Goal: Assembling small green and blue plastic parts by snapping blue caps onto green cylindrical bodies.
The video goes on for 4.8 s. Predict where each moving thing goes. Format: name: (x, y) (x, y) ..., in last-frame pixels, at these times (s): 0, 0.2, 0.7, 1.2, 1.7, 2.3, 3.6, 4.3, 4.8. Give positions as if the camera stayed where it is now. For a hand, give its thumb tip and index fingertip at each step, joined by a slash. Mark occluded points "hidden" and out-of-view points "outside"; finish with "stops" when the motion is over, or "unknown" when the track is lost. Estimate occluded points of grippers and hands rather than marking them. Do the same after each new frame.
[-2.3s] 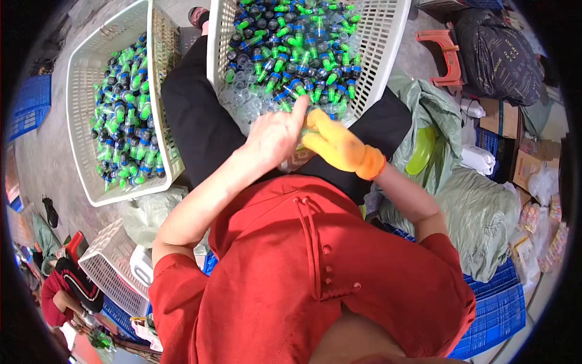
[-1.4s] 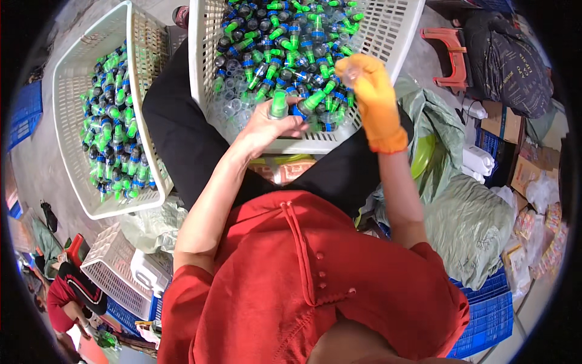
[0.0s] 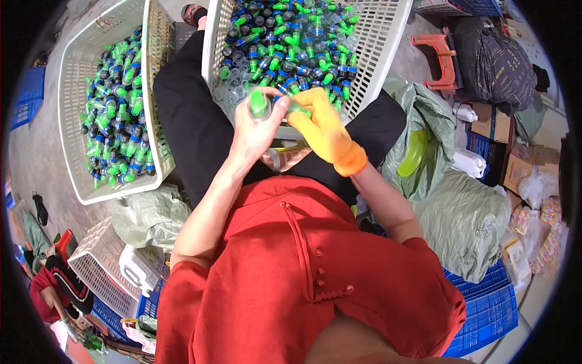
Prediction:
green and blue plastic toy: (259, 103) (221, 106) hidden hidden hidden hidden hidden hidden hidden
green and blue plastic toy: (289, 103) (250, 92) hidden hidden hidden hidden hidden hidden hidden
green and blue plastic toy: hidden hidden hidden (287, 72) (297, 116) (296, 94) (277, 71) (289, 102) (270, 94)
clear plastic cap: (300, 109) (264, 97) hidden hidden hidden hidden hidden hidden hidden
clear plastic cap: hidden hidden hidden (318, 70) hidden hidden (275, 70) (291, 100) (271, 91)
left hand: (285, 103)/(281, 100) (251, 97)/(245, 83) (262, 68)/(253, 66) (281, 59)/(279, 60) (299, 112)/(293, 109) (285, 92)/(287, 78) (274, 79)/(274, 69) (302, 95)/(299, 90) (285, 93)/(281, 82)
right hand: (291, 117)/(295, 93) (270, 117)/(267, 84) (349, 49)/(351, 42) (322, 76)/(323, 59) (306, 129)/(303, 118) (307, 95)/(300, 89) (345, 39)/(345, 30) (302, 112)/(303, 89) (293, 116)/(281, 92)

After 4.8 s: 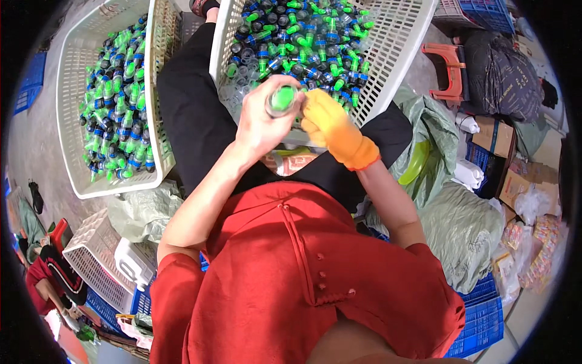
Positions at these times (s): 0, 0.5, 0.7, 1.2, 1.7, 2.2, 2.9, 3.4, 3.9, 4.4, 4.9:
green and blue plastic toy: hidden hidden hidden (269, 81) (295, 102) (307, 123) (311, 166) (309, 165) (306, 152) (288, 84) (276, 66)
clear plastic cap: hidden hidden hidden hidden hidden (320, 111) (319, 166) (316, 166) (312, 152) (291, 84) (278, 64)
left hand: (298, 101)/(295, 89) (145, 76)/(125, 65) (263, 67)/(253, 60) (258, 70)/(257, 73) (294, 101)/(293, 96) (311, 138)/(309, 116) (301, 174)/(304, 157) (301, 175)/(304, 158) (298, 155)/(295, 129) (275, 82)/(277, 72) (276, 73)/(276, 57)
right hand: (304, 125)/(293, 98) (363, 41)/(360, 35) (361, 41)/(360, 36) (364, 49)/(360, 43) (366, 45)/(362, 36) (326, 111)/(325, 96) (331, 173)/(327, 155) (322, 182)/(318, 160) (311, 163)/(314, 138) (312, 76)/(311, 63) (368, 18)/(363, 11)

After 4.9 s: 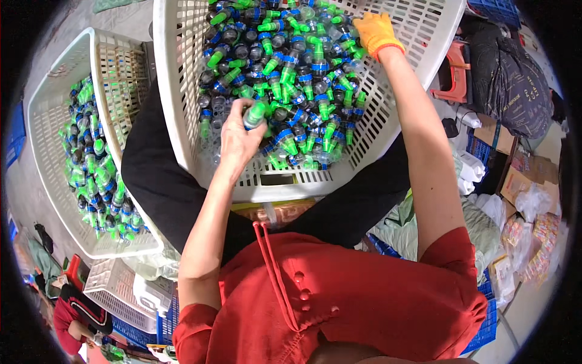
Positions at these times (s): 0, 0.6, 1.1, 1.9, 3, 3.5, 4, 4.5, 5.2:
green and blue plastic toy: (255, 114) (248, 151) (264, 194) (222, 195) hidden hidden hidden hidden hidden
green and blue plastic toy: hidden (289, 159) (296, 196) (262, 206) hidden hidden hidden hidden hidden
clear plastic cap: (257, 110) (245, 148) (266, 190) (220, 189) hidden hidden hidden hidden hidden
left hand: (256, 122)/(254, 102) (275, 158)/(276, 148) (286, 198)/(282, 190) (252, 204)/(249, 196) (338, 11)/outside (329, 43)/(297, 26) (286, 145)/(264, 107) (262, 88)/(266, 75) (282, 183)/(287, 161)
right hand: (363, 27)/(356, 18) (306, 162)/(307, 141) (293, 208)/(291, 187) (263, 214)/(258, 198) (327, 15)/(332, 15) (318, 42)/(317, 41) (282, 127)/(279, 102) (356, 89)/(355, 86) (311, 201)/(312, 164)

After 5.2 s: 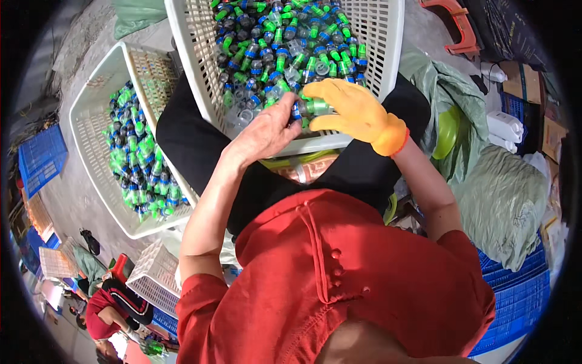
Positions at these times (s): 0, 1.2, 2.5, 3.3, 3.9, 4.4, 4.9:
green and blue plastic toy: (309, 108) (291, 97) (229, 108) hidden hidden hidden hidden
green and blue plastic toy: hidden hidden hidden hidden (287, 85) (300, 138) (302, 100)
left hand: (295, 123)/(297, 104) (284, 94)/(284, 87) (259, 112)/(259, 110) (211, 93)/(203, 88) (281, 104)/(276, 91) (293, 142)/(287, 131) (296, 101)/(291, 95)
right hand: (317, 126)/(309, 91) (293, 102)/(295, 100) (282, 127)/(284, 104) (304, 79)/(313, 64) (305, 86)/(294, 64) (306, 162)/(299, 145) (309, 109)/(304, 90)

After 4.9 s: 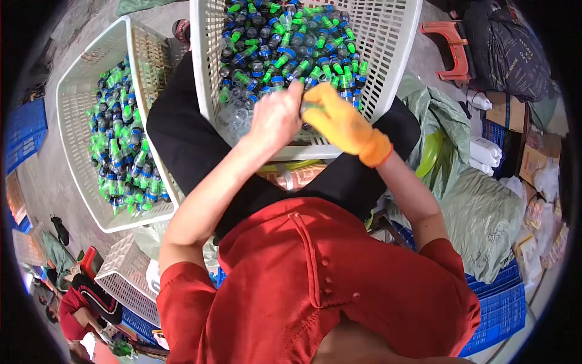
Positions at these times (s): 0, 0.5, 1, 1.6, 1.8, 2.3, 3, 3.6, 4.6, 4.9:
green and blue plastic toy: (303, 106) (278, 40) (253, 82) (244, 147) (255, 185) (108, 149) hidden hidden hidden hidden
green and blue plastic toy: hidden (288, 63) (293, 97) (274, 139) (273, 155) (122, 138) hidden hidden hidden hidden
green and blue plastic toy: hidden hidden hidden hidden hidden hidden hidden (299, 115) (294, 84) (231, 77)
clear plastic cap: hidden (321, 72) (299, 97) hidden hidden hidden hidden hidden hidden hidden
clear plastic cap: hidden hidden hidden hidden hidden hidden (306, 87) hidden (297, 83) (228, 74)
left hand: (296, 107)/(292, 99) (281, 52)/(279, 39) (279, 89)/(278, 85) (262, 136)/(259, 131) (270, 154)/(265, 145) (116, 145)/(104, 148) (256, 75)/(252, 70) (304, 114)/(292, 110) (278, 84)/(276, 73) (258, 74)/(255, 72)
right hand: (310, 116)/(307, 97) (325, 79)/(321, 64) (301, 108)/(298, 89) (278, 152)/(277, 137) (281, 148)/(269, 156) (264, 87)/(253, 71) (321, 85)/(310, 70) (314, 127)/(309, 110) (291, 25)/(301, 20) (302, 52)/(303, 40)

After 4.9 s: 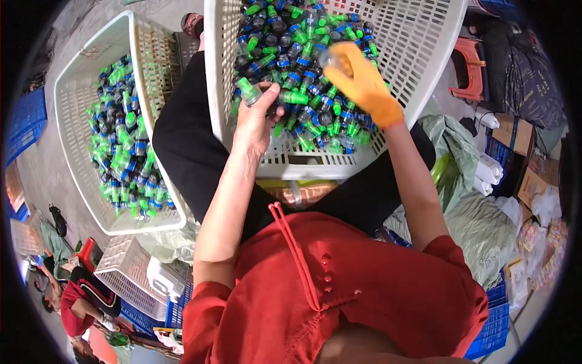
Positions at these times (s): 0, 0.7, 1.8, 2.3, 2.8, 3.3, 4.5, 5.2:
green and blue plastic toy: (249, 92) (283, 139) hidden hidden hidden hidden hidden hidden
green and blue plastic toy: (289, 97) (316, 150) hidden hidden hidden hidden hidden hidden
green and blue plastic toy: hidden hidden hidden (278, 71) (302, 178) (306, 181) (306, 144) (299, 92)
clear plastic cap: (246, 88) (283, 135) hidden hidden hidden hidden hidden hidden
clear plastic cap: (329, 60) (321, 153) hidden hidden hidden hidden hidden hidden
left hand: (279, 92)/(275, 87) (310, 144)/(304, 136) (259, 78)/(257, 73) (274, 88)/(271, 71) (301, 189)/(296, 165) (297, 180)/(289, 162) (305, 159)/(307, 140) (291, 84)/(285, 81)
right hand: (329, 73)/(330, 58) (313, 163)/(322, 140) (318, 6)/(324, 0) (342, 32)/(340, 21) (321, 179)/(315, 168) (311, 193)/(309, 172) (315, 157)/(303, 135) (329, 102)/(329, 79)

